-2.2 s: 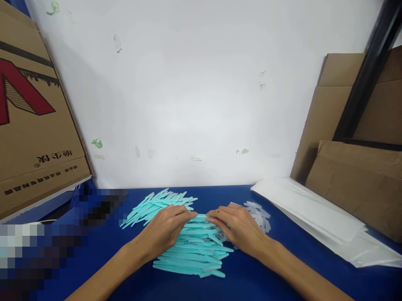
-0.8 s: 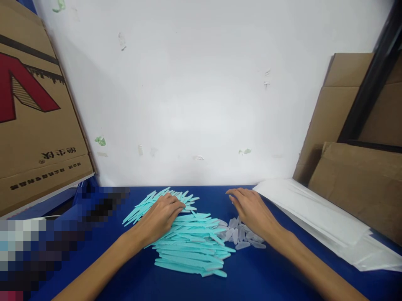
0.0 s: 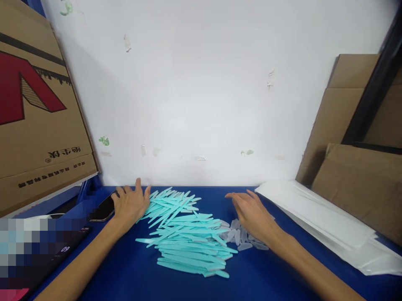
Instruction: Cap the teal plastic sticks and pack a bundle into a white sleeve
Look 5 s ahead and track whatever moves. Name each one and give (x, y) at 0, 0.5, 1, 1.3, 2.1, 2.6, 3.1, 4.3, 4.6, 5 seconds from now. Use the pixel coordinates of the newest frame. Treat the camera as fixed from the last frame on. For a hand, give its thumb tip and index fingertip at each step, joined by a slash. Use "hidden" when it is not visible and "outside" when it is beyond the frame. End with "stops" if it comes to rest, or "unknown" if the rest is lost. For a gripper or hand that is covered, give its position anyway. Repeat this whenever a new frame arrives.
teal plastic stick: hidden (195, 218) (194, 216) (193, 216) (196, 209) (196, 209) (197, 207) (203, 216) (198, 207) (176, 197)
translucent plastic cap: hidden hidden (228, 208) (221, 208) (217, 214) (221, 206) (218, 207) (217, 217) (210, 205) (186, 194)
left hand: (149, 188)/(139, 180) (194, 220)/(194, 222) (190, 217)/(195, 222) (189, 218)/(191, 223) (190, 208)/(197, 208) (192, 212)/(199, 207) (193, 210)/(198, 205) (193, 220)/(208, 214) (185, 209)/(199, 203) (176, 202)/(185, 196)
right hand: (239, 203)/(226, 197) (239, 206)/(234, 211) (230, 205)/(224, 206) (223, 210)/(215, 208) (219, 215)/(212, 213) (220, 209)/(217, 210) (218, 207)/(218, 205) (213, 218)/(216, 219) (212, 217)/(208, 207) (214, 228)/(202, 222)

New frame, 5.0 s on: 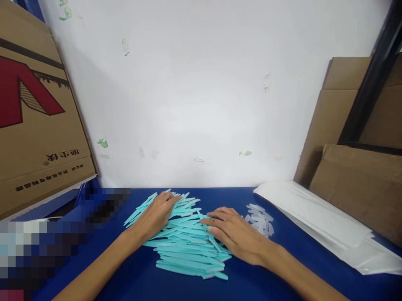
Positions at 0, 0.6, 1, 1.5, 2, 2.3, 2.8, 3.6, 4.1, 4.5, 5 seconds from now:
teal plastic stick: (203, 223) (208, 223) (212, 223) (222, 219) stops
teal plastic stick: hidden hidden (191, 218) (191, 218) (191, 217) (191, 217) (192, 216) (201, 211) (202, 213) (186, 197) hidden
translucent plastic cap: hidden hidden hidden hidden hidden hidden (250, 205) (224, 208) (217, 213) (198, 195) hidden
left hand: (174, 204)/(183, 197) (185, 216)/(186, 219) (185, 218)/(187, 221) (185, 219)/(185, 224) (185, 218)/(185, 225) (185, 219)/(185, 225) (185, 217)/(186, 222) (184, 209)/(185, 214) (185, 207)/(187, 213) (171, 198)/(174, 201) (180, 218)/(180, 211)

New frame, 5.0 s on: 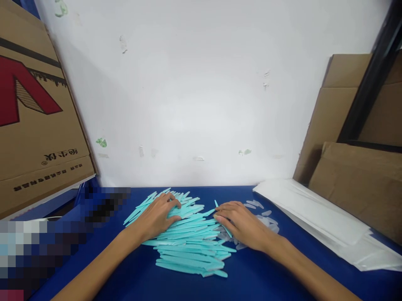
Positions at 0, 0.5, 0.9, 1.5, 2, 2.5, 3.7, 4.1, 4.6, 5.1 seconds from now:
teal plastic stick: hidden hidden hidden (190, 212) (192, 210) (198, 205) (204, 206) stops
translucent plastic cap: hidden hidden hidden hidden (244, 206) (220, 201) (222, 203) stops
left hand: (180, 217)/(180, 209) (175, 208)/(177, 205) (175, 207)/(177, 206) (183, 213)/(182, 217) (181, 209)/(180, 214) (184, 205)/(185, 210) (187, 208)/(192, 210) (187, 209)/(192, 209) (188, 210)/(194, 208) (184, 208)/(194, 207)
right hand: (218, 216)/(213, 221) (219, 217)/(214, 221) (219, 217)/(211, 212) (251, 204)/(244, 198) (246, 200)/(242, 204) (222, 204)/(214, 201) (221, 206)/(218, 202) (225, 207)/(221, 203) stops

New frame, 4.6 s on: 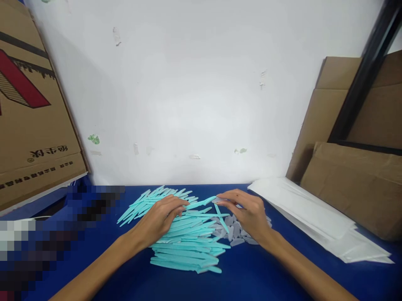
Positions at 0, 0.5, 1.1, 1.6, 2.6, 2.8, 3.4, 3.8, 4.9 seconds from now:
teal plastic stick: (201, 203) (200, 205) (199, 204) (199, 205) (179, 196) hidden hidden hidden hidden
translucent plastic cap: (218, 201) (217, 203) (216, 203) (216, 202) (190, 193) hidden hidden hidden hidden
teal plastic stick: hidden hidden hidden hidden (196, 213) (198, 213) (200, 211) (219, 191) (218, 187)
teal plastic stick: hidden hidden hidden hidden hidden hidden hidden (192, 213) (195, 201)
left hand: (182, 209)/(189, 206) (179, 206)/(188, 205) (180, 205)/(187, 207) (182, 208)/(189, 210) (168, 200)/(172, 201) (163, 201)/(167, 200) (186, 213)/(193, 203) (181, 213)/(183, 211) (177, 204)/(180, 209)
right hand: (220, 203)/(217, 199) (221, 206)/(216, 201) (220, 206)/(215, 201) (220, 204)/(215, 201) (216, 206)/(211, 198) (214, 214)/(212, 217) (217, 212)/(207, 210) (230, 194)/(223, 193) (249, 197)/(241, 196)

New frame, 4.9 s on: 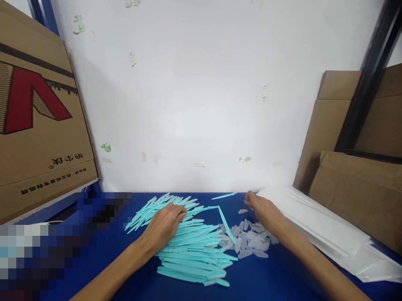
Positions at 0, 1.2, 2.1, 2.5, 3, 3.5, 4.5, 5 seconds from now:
teal plastic stick: (202, 209) (204, 213) (207, 217) (200, 208) hidden hidden hidden hidden
translucent plastic cap: (249, 204) (227, 211) (221, 216) (213, 206) hidden hidden hidden hidden
teal plastic stick: hidden hidden hidden hidden (189, 222) (189, 221) (190, 214) (198, 218)
translucent plastic cap: hidden hidden hidden hidden hidden hidden (234, 208) (218, 220)
left hand: (184, 212)/(187, 217) (184, 212)/(187, 218) (188, 215)/(190, 223) (183, 209)/(184, 214) (181, 218)/(184, 216) (184, 221)/(185, 227) (187, 216)/(191, 213) (190, 221)/(197, 216)
right hand: (256, 207)/(248, 205) (230, 207)/(232, 217) (225, 212)/(227, 224) (228, 207)/(223, 207) (230, 208)/(226, 214) (231, 206)/(229, 212) (237, 207)/(239, 212) (222, 221)/(220, 223)

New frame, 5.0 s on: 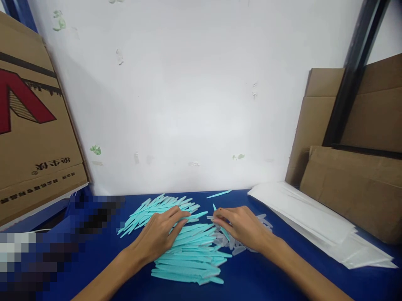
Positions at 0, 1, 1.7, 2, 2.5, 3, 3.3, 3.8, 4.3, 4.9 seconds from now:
teal plastic stick: (192, 217) (194, 226) hidden hidden hidden hidden hidden hidden hidden hidden
translucent plastic cap: (212, 218) (206, 226) hidden hidden hidden hidden hidden hidden hidden hidden
teal plastic stick: hidden hidden (189, 225) (191, 223) (193, 220) (195, 216) (197, 213) (202, 214) (199, 210) (204, 217)
translucent plastic cap: hidden hidden hidden hidden (237, 219) (220, 209) (217, 208) (216, 211) (215, 206) (215, 214)
left hand: (184, 221)/(191, 216) (187, 227)/(196, 224) (184, 228)/(185, 228) (183, 225)/(183, 230) (182, 222)/(185, 225) (179, 217)/(187, 218) (180, 218)/(188, 216) (186, 220)/(193, 219) (183, 216)/(190, 215) (186, 221)/(195, 219)
right hand: (216, 220)/(214, 221) (210, 228)/(205, 227) (224, 205)/(218, 203) (234, 208)/(231, 210) (241, 218)/(241, 220) (222, 207)/(217, 206) (216, 209)/(217, 210) (212, 216)/(218, 216) (216, 208)/(219, 208) (210, 219)/(214, 218)

